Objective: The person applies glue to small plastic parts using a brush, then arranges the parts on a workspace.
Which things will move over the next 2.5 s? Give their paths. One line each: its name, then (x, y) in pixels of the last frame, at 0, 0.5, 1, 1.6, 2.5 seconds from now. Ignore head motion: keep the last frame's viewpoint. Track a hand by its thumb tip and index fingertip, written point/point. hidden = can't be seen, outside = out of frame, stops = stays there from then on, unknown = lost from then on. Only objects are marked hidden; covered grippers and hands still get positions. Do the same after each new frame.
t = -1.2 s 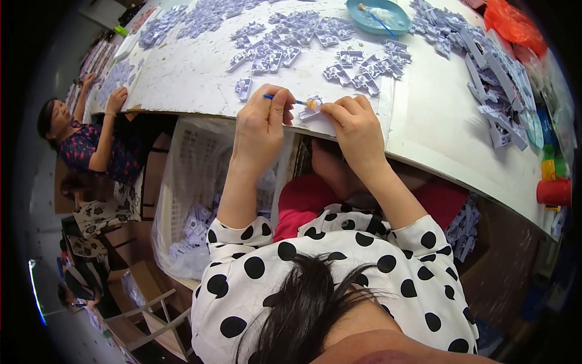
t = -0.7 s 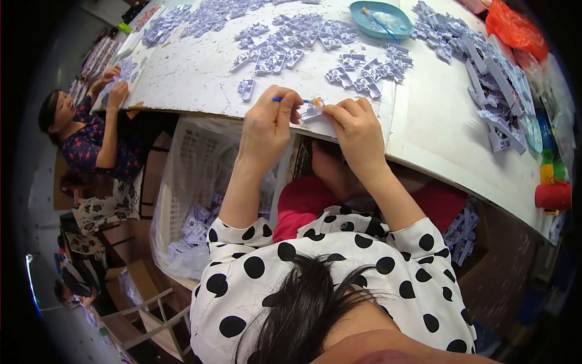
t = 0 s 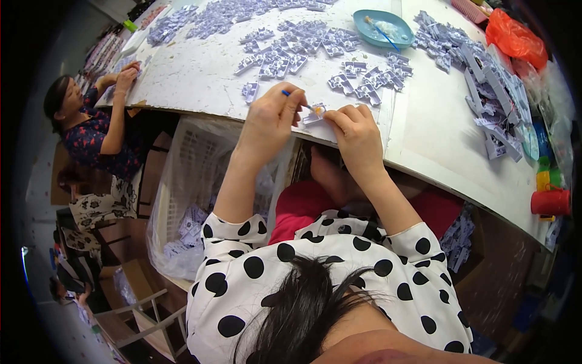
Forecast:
blue-handled glue brush: (301, 102) (186, 122) (170, 142) (275, 106) (302, 112)
small lavender plastic part: (314, 115) (352, 73) (362, 74) stops
small lavender plastic part: (250, 92) (250, 92) (250, 96) (332, 113) (331, 116)
left hand: (295, 91)/(297, 101) (166, 128)/(183, 123) (149, 150)/(164, 143) (255, 105)/(269, 107) (299, 105)/(298, 114)
right hand: (336, 125)/(327, 116) (347, 92)/(349, 85) (251, 110)/(254, 100) (344, 122)/(345, 107) (338, 123)/(340, 113)

